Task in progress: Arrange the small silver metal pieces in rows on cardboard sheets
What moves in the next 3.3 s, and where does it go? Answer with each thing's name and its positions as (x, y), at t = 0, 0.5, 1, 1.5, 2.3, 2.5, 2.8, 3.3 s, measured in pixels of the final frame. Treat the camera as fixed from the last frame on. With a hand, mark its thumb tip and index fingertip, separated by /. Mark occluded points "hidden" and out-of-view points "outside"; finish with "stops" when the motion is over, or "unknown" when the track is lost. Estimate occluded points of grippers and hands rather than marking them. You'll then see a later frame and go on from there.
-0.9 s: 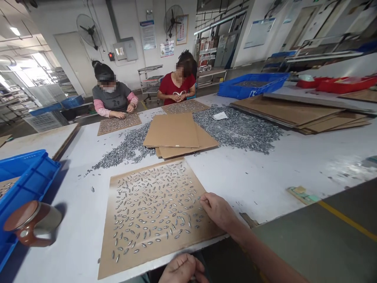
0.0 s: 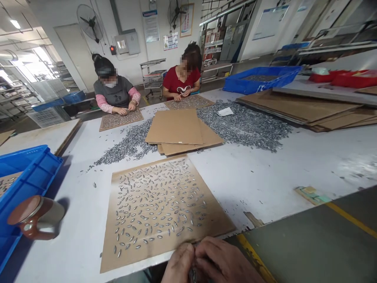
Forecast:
handful of small silver metal pieces: hidden (186, 280) (187, 272) (187, 278) (180, 274) (181, 273) (186, 271) hidden
right hand: (200, 255)/(200, 265) (200, 203)/(201, 210) (197, 243)/(194, 246) (192, 262)/(188, 266) (195, 197)/(196, 205) (196, 196)/(196, 202) (193, 249)/(190, 251) (214, 237)/(215, 245)

